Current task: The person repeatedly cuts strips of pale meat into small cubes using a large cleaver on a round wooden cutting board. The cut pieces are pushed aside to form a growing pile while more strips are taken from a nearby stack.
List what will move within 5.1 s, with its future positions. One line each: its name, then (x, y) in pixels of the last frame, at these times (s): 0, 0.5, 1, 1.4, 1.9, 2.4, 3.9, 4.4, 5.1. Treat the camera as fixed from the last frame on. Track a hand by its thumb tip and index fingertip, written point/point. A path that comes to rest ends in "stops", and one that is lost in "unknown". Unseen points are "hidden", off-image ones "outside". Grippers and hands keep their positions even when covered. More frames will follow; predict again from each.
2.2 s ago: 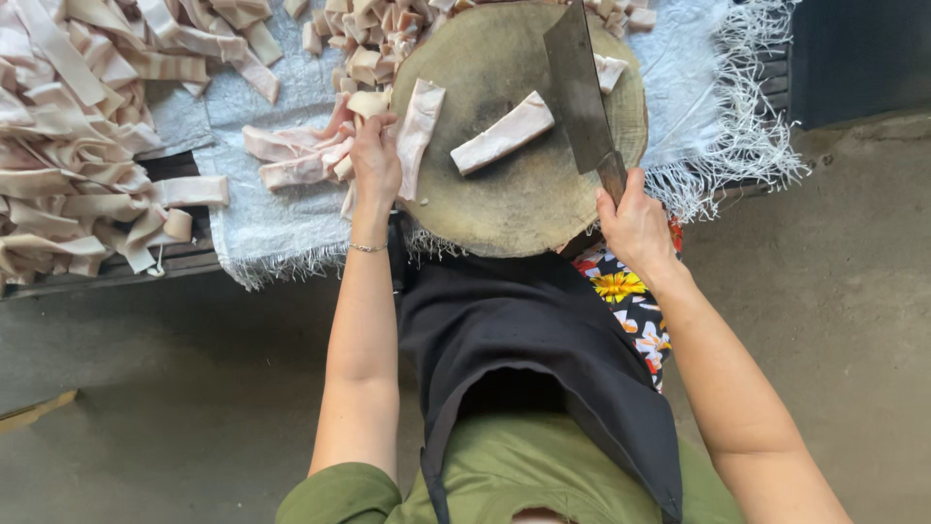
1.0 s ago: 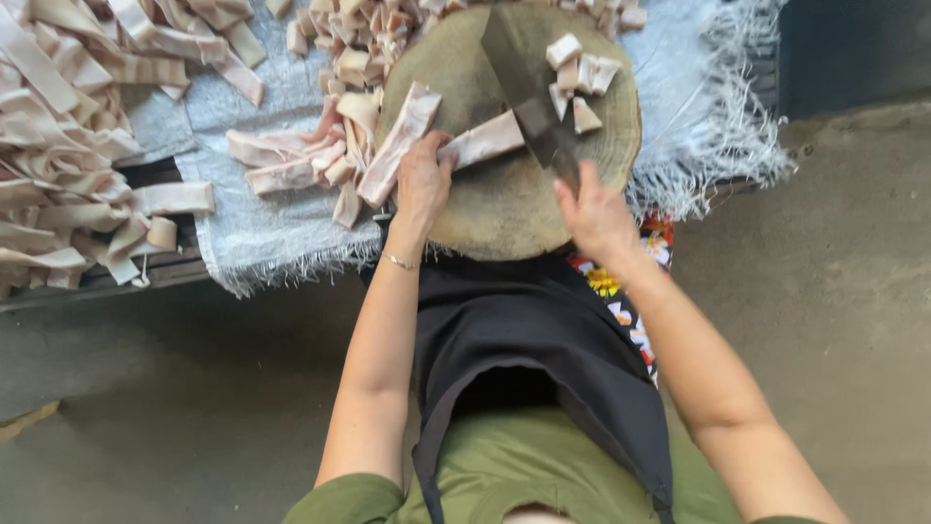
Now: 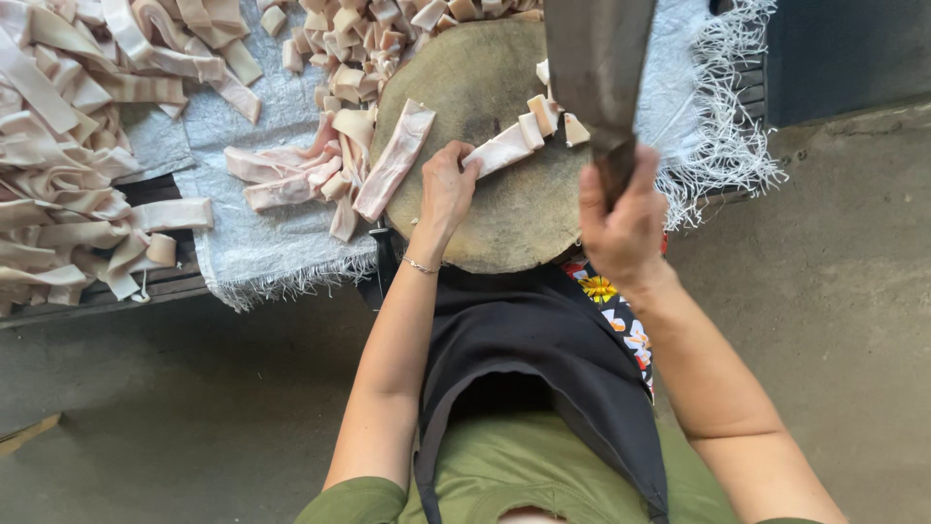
large cleaver: (602, 70) (578, 78) (533, 108) (505, 137) (523, 99) (595, 128) (519, 162) (511, 106) (545, 140)
pale meat strip: (500, 150) (497, 156) (502, 162) (497, 140) (497, 140) (519, 85) (507, 134) (493, 150) hidden
left hand: (477, 160)/(469, 150) (482, 158)/(476, 151) (492, 156)/(487, 153) (486, 153)/(480, 143) (469, 147)/(470, 129) (508, 113)/(493, 81) (486, 155)/(487, 131) (490, 152)/(482, 124) (386, 168)/(373, 165)
right hand: (582, 175)/(606, 161) (584, 180)/(606, 159) (560, 193)/(578, 176) (536, 210)/(560, 192) (553, 189)/(566, 176) (600, 221)/(618, 203) (557, 231)/(577, 214) (540, 173)/(557, 158) (573, 212)/(589, 195)

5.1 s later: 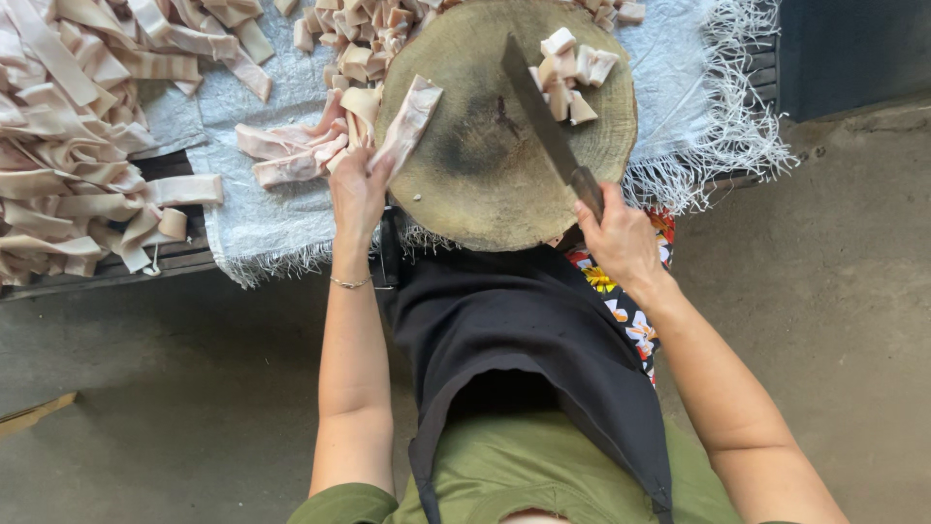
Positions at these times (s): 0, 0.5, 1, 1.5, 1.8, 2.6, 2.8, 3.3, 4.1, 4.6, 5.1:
large cleaver: (551, 128) (559, 116) (573, 81) (577, 70) (517, 126) (535, 91) (582, 74) (530, 85) (591, 77) (496, 101) (554, 81)
pale pink meat strip: (403, 130) (494, 145) (480, 152) (482, 149) (484, 156) (473, 158) (478, 152) (480, 151) stops
bunch of pale meat cubes: (572, 77) (583, 75) (531, 95) stops
left hand: (390, 155)/(378, 153) (446, 149)/(443, 144) (434, 165)/(426, 156) (439, 161)/(433, 154) (441, 161)/(435, 155) (450, 163)/(447, 155) (455, 160)/(451, 150) (457, 156)/(457, 144) (466, 161)/(481, 132) (468, 154)/(458, 139) (463, 148)/(461, 137)
right hand: (578, 202)/(595, 185) (580, 198)/(598, 184) (568, 177)/(592, 155) (585, 159)/(606, 141) (545, 187)/(566, 173) (560, 173)/(579, 161) (572, 165)/(597, 151) (559, 171)/(578, 152) (592, 152)/(605, 149) (528, 194)/(549, 174) (559, 182)/(585, 157)

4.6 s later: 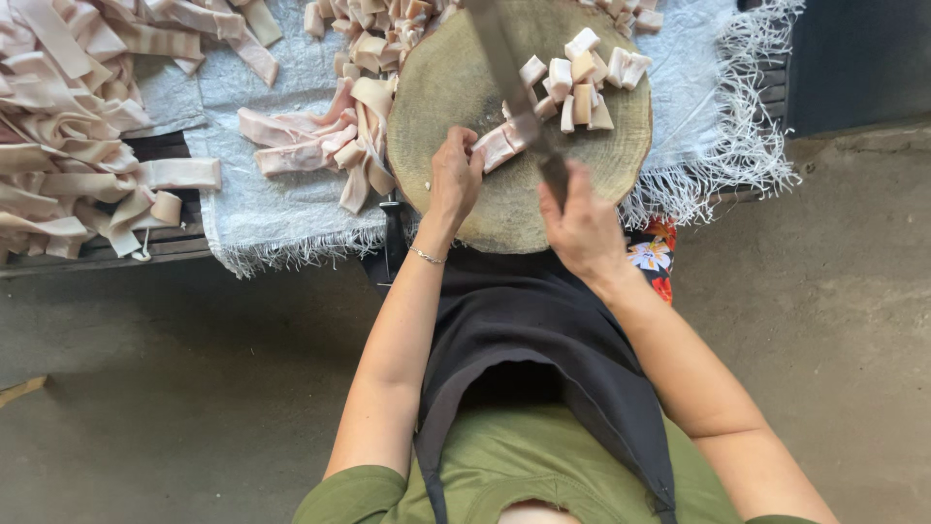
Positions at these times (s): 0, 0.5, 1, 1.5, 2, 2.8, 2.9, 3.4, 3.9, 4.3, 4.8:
large cleaver: (516, 95) (580, 76) (516, 95) (493, 163) (562, 111) (544, 110) (546, 92) (526, 110) (511, 118) (540, 83) (538, 84)
pale meat strip: hidden hidden hidden hidden (370, 108) (493, 149) (490, 149) (483, 155) stops
left hand: (479, 148)/(470, 133) (476, 142)/(473, 131) (472, 152)/(467, 130) (360, 178)/(348, 140) (382, 141)/(376, 116) (461, 162)/(453, 155) (458, 163)/(451, 157) (454, 164)/(449, 156) (462, 159)/(456, 153) (473, 158)/(466, 152) (472, 156)/(467, 142)
right hand: (544, 190)/(566, 171) (580, 178)/(607, 154) (549, 178)/(566, 162) (543, 228)/(558, 211) (583, 199)/(602, 186) (576, 195)/(593, 176) (578, 190)/(598, 166) (558, 188)/(574, 173) (547, 198)/(565, 183) (548, 187)/(572, 166) (560, 189)/(579, 166)

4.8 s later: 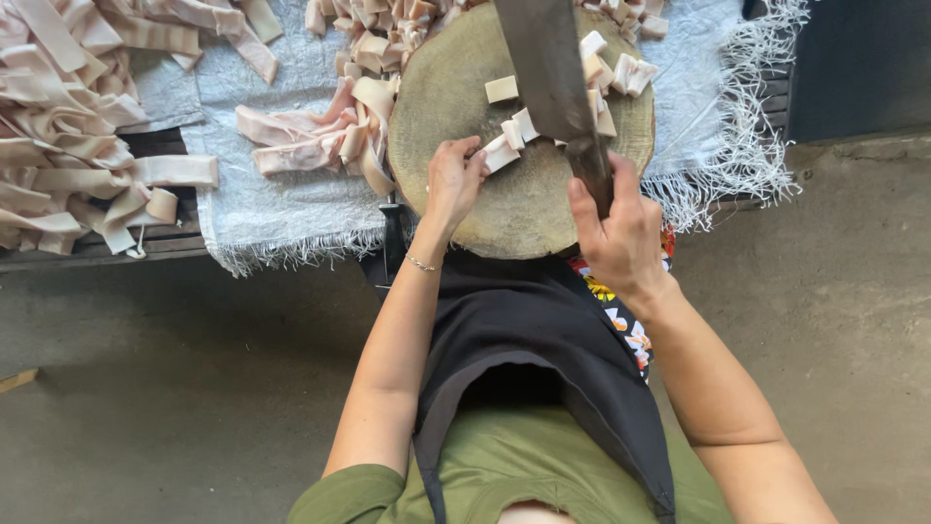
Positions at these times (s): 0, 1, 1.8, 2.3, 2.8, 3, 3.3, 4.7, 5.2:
large cleaver: (557, 84) (498, 167) (572, 111) (577, 88) (542, 116) (569, 67) (518, 130) (510, 114) (492, 174)
pale meat strip: hidden (372, 129) (472, 119) (489, 134) (482, 154) (486, 148) (486, 157) (486, 156) hidden
left hand: (482, 153)/(478, 139) (364, 140)/(350, 111) (431, 98)/(434, 100) (453, 154)/(441, 138) (448, 156)/(444, 151) (456, 158)/(451, 151) (452, 157)/(451, 151) (470, 153)/(470, 148) (380, 159)/(356, 144)
right hand: (573, 190)/(593, 168) (551, 233)/(565, 217) (591, 194)/(609, 183) (599, 180)/(620, 160) (575, 188)/(594, 173) (590, 174)/(608, 155) (554, 197)/(574, 180) (549, 201)/(565, 184) (546, 237)/(558, 217)

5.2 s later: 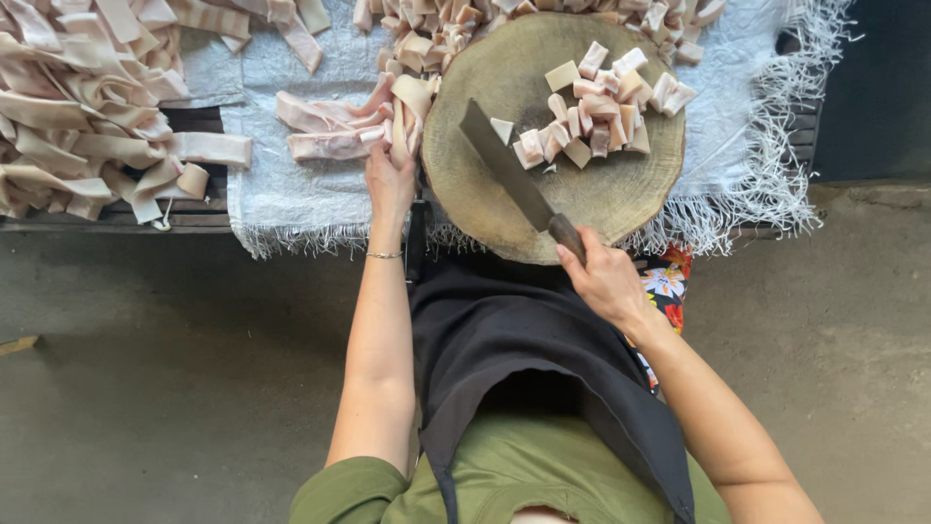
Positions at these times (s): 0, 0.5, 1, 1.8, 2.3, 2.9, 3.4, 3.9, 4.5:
large cleaver: (516, 178) (588, 123) (590, 107) (575, 103) (624, 90) (608, 96) (555, 136) (520, 154) (717, 102)
pale meat strip: (400, 134) (407, 127) (505, 170) (507, 170) (519, 164) (518, 163) (513, 167) (512, 168) hidden
bunch of pale meat cubes: (604, 108) (631, 100) (622, 104) (622, 104) (622, 104) (622, 104) (622, 104) (622, 104) (629, 86)
left hand: (403, 155)/(381, 138) (401, 146)/(409, 133) (470, 180)/(466, 177) (475, 179)/(471, 174) (496, 168)/(488, 157) (499, 166)/(495, 156) (497, 164)/(494, 155) (497, 159)/(489, 148) (547, 148)/(529, 118)
right hand: (564, 243)/(577, 225) (600, 207)/(615, 198) (610, 202)/(628, 182) (578, 208)/(602, 187) (628, 176)/(647, 164) (617, 187)/(638, 172) (582, 212)/(599, 199) (549, 221)/(570, 204) (684, 197)/(707, 187)

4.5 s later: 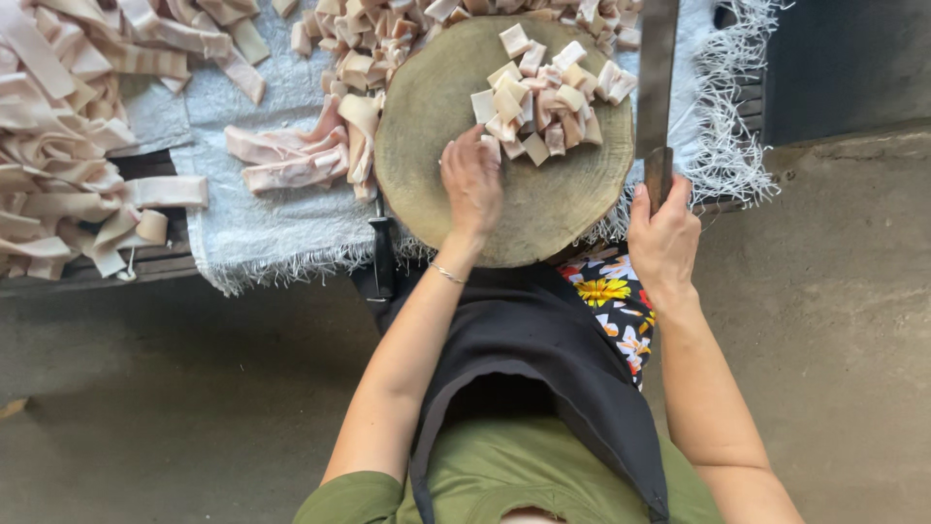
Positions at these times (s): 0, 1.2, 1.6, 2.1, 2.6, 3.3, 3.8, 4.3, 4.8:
large cleaver: (656, 90) outside outside (600, 135) (594, 137) (593, 108) (579, 118) (546, 130) (527, 135)
pale meat strip: (359, 128) (359, 128) (359, 128) (373, 122) (497, 144) (504, 160) (502, 170) (503, 162) (506, 157)
bunch of pale meat cubes: (544, 99) outside hidden hidden hidden hidden hidden hidden hidden
left hand: (500, 153)/(478, 125) outside outside (373, 144)/(362, 129) (474, 183)/(481, 156) (459, 170)/(453, 161) (463, 167)/(458, 157) (469, 166)/(463, 155) (474, 162)/(470, 154)
right hand: (637, 187)/(659, 175) outside (598, 47)/(614, 32) (613, 220)/(627, 215) (604, 221)/(623, 214) (610, 202)/(629, 184) (603, 196)/(618, 180) (576, 204)/(593, 187) (557, 208)/(575, 189)

